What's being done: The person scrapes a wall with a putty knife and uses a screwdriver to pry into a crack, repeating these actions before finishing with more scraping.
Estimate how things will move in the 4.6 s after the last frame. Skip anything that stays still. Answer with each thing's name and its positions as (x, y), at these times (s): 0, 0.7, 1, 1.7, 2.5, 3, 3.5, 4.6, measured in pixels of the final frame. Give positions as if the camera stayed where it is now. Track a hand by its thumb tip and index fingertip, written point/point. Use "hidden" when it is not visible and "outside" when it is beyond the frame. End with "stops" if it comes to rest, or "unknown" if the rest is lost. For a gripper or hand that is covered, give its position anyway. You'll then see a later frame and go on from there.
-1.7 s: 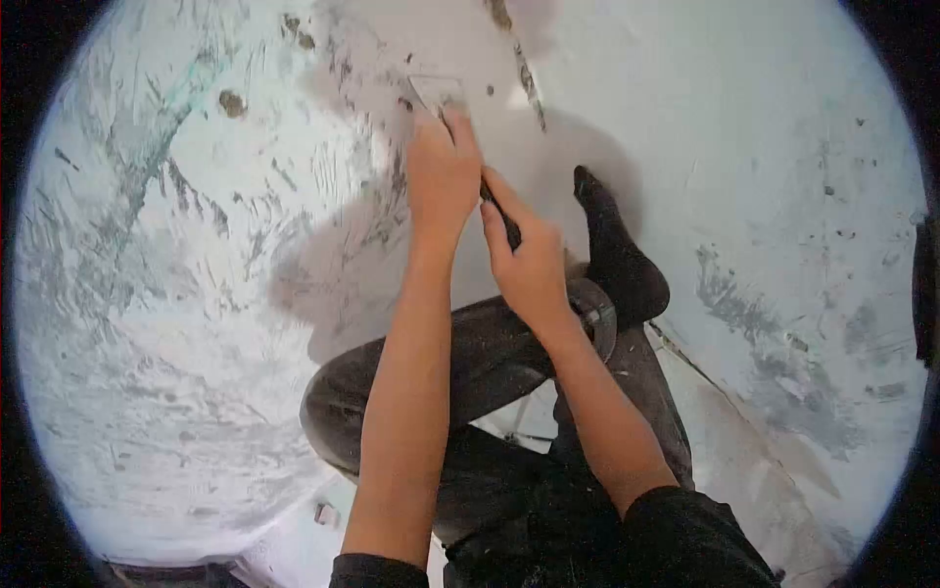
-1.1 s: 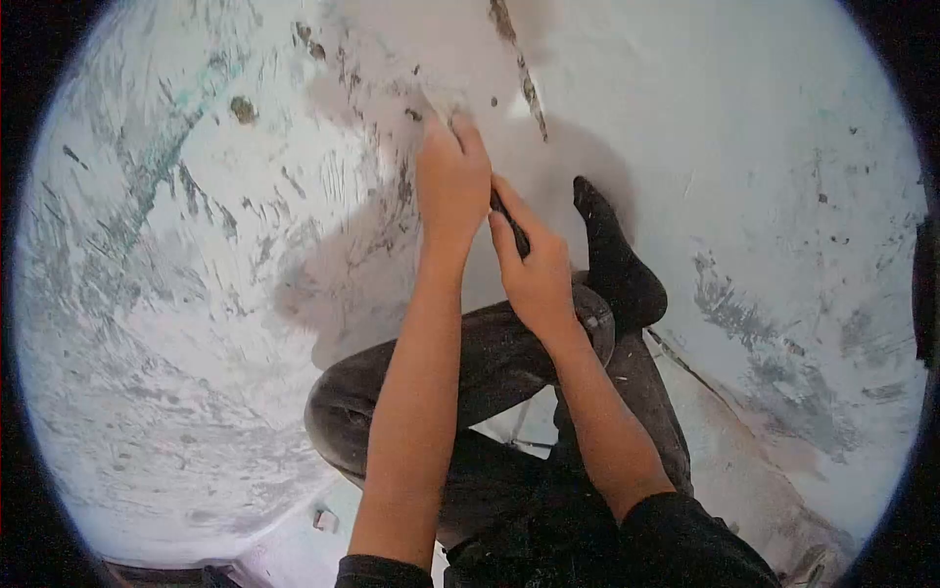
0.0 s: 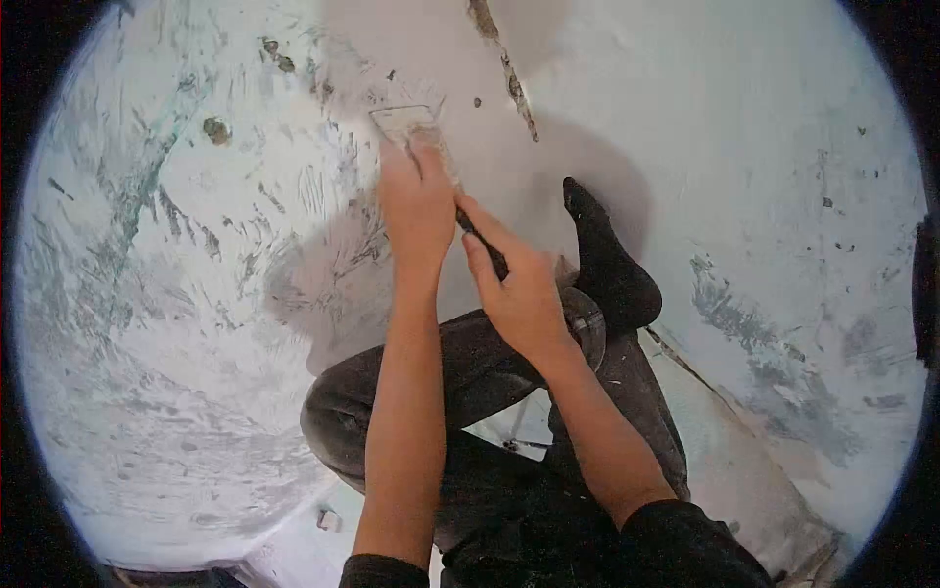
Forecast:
putty knife with black handle: (441, 188) (443, 171) (441, 176) (446, 190) (445, 172) (437, 181) (456, 174) (393, 314)
left hand: (424, 126)/(418, 137) (417, 103)/(416, 133) (421, 116)/(414, 144) (422, 132)/(418, 142) (424, 113)/(416, 124) (421, 121)/(408, 132) (434, 112)/(423, 120) (346, 293)/(377, 318)
right hand: (475, 233)/(470, 187) (463, 223)/(458, 176) (460, 230)/(458, 183) (472, 238)/(463, 190) (465, 221)/(460, 172) (446, 230)/(449, 183) (463, 223)/(458, 176) (438, 348)/(428, 296)

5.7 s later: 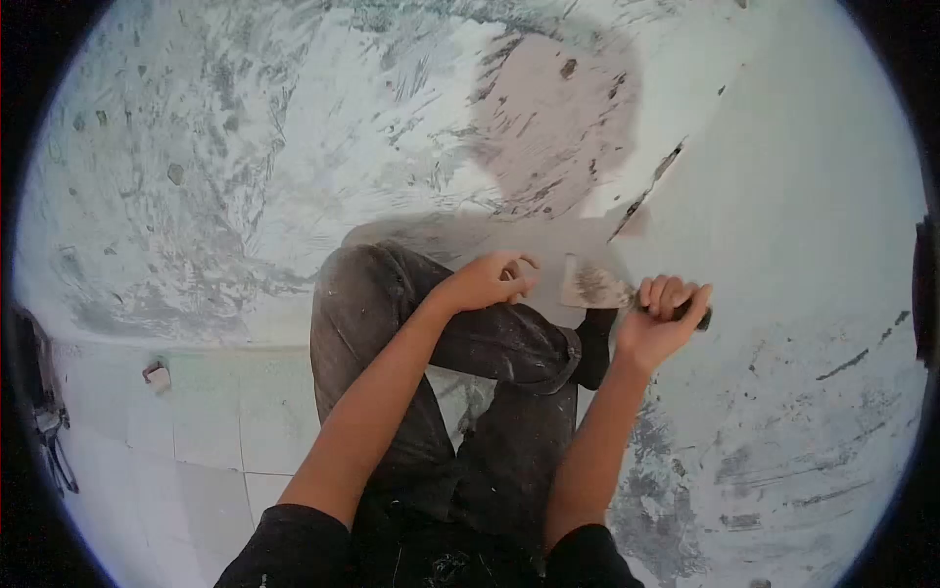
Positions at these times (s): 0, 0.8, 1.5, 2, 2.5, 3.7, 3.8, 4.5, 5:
putty knife with black handle: (626, 294) (641, 223) (553, 316) (669, 302) (607, 262) (575, 257) (590, 256) (575, 257) (596, 257)
left hand: (535, 283)/(536, 270) (530, 311)/(532, 301) (529, 309)/(531, 299) stops
right hand: (703, 285)/(677, 304) (689, 194)/(673, 231) (584, 301)/(576, 308) (628, 298)/(622, 286) (582, 284)/(573, 278) (548, 277)/(547, 272) (561, 277)/(558, 271) (547, 281)/(556, 274) (563, 281)/(565, 272)

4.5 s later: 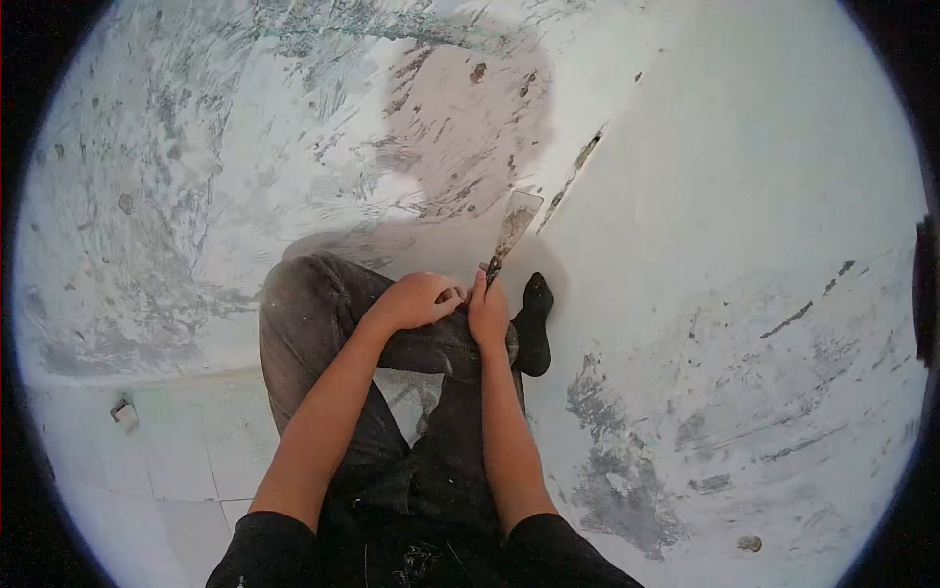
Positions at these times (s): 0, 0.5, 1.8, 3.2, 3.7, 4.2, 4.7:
putty knife with black handle: (502, 250) (522, 248) (563, 263) (523, 240) (537, 248) (527, 245) (517, 246)
right hand: (477, 275)/(486, 269) (492, 274)/(494, 265) (533, 273)/(521, 262) (496, 260)/(498, 261) stops

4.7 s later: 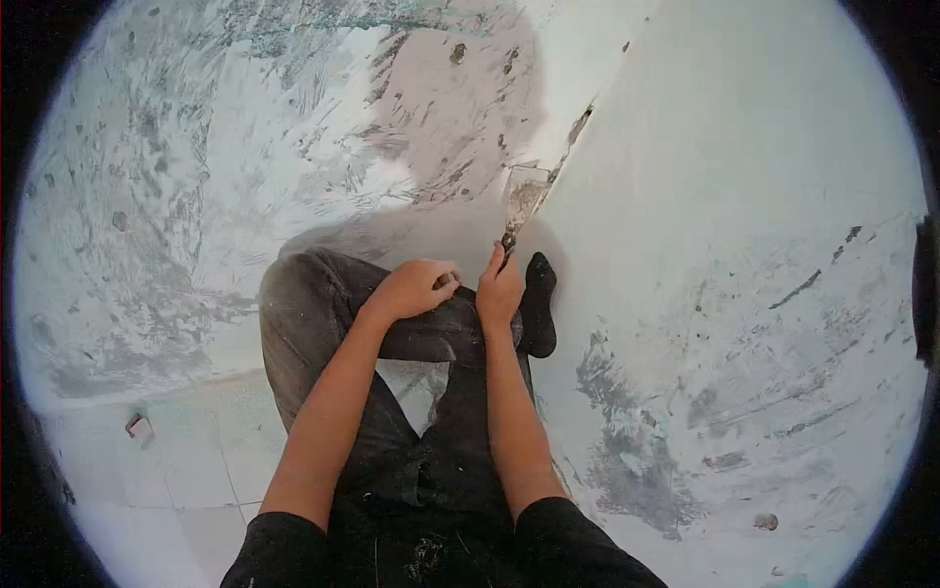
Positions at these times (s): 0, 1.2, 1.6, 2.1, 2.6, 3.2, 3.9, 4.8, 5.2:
putty knife with black handle: (514, 226) (517, 225) (533, 225) (521, 225) (492, 218) (498, 215) (505, 213) (506, 210) (519, 201)
right hand: (498, 245)/(499, 247) (500, 246)/(500, 245) (512, 245)/(513, 244) (501, 249)/(515, 240) (482, 255)/(492, 235) (489, 247)/(506, 221) (498, 243)/(516, 218) (494, 240)/(511, 216) (506, 226)/(519, 203)

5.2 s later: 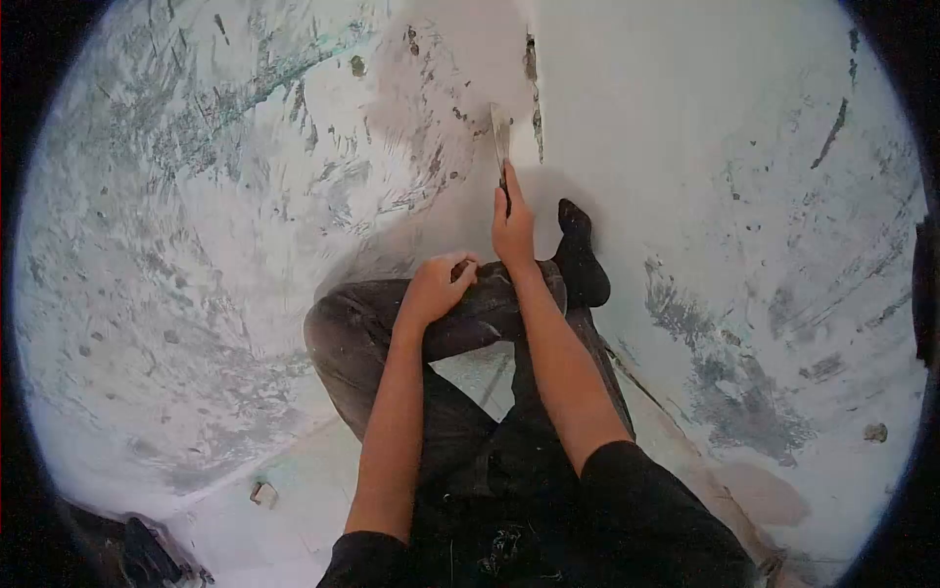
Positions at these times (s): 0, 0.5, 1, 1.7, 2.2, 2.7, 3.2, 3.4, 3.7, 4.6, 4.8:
putty knife with black handle: (501, 162) (494, 177) (499, 159) (504, 164) (526, 182) (507, 183) stops
right hand: (498, 191)/(503, 163) (497, 208)/(501, 179) (496, 182)/(508, 154) (504, 192)/(516, 165) (512, 213)/(534, 182) (500, 218)/(519, 180) (507, 214)/(529, 180) (508, 214)/(529, 180) (508, 210)/(529, 177) (508, 213)/(522, 179) (507, 215)/(519, 184)

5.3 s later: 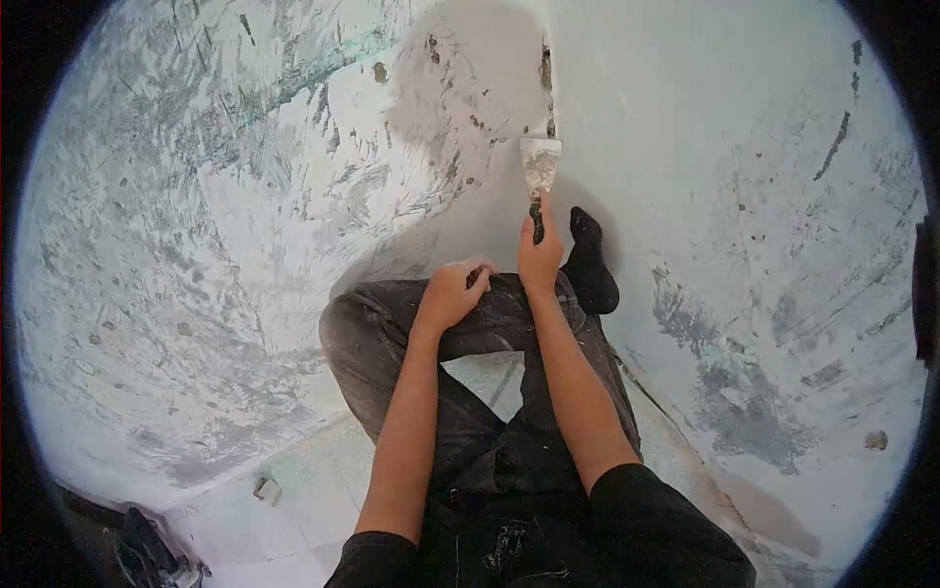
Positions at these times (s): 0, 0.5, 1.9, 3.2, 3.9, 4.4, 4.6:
putty knife with black handle: (538, 191) (527, 192) (572, 217) (543, 96) (527, 84) (511, 92) (520, 83)
left hand: (486, 273)/(487, 268) (487, 273)/(489, 269) (489, 289)/(489, 280) (497, 295)/(500, 279) stops
right hand: (528, 218)/(543, 188) (522, 218)/(532, 191) (592, 146)/(585, 138) (592, 33)/(563, 19) (564, 24)/(543, 17) (541, 41)/(528, 38) (554, 29)/(543, 23)

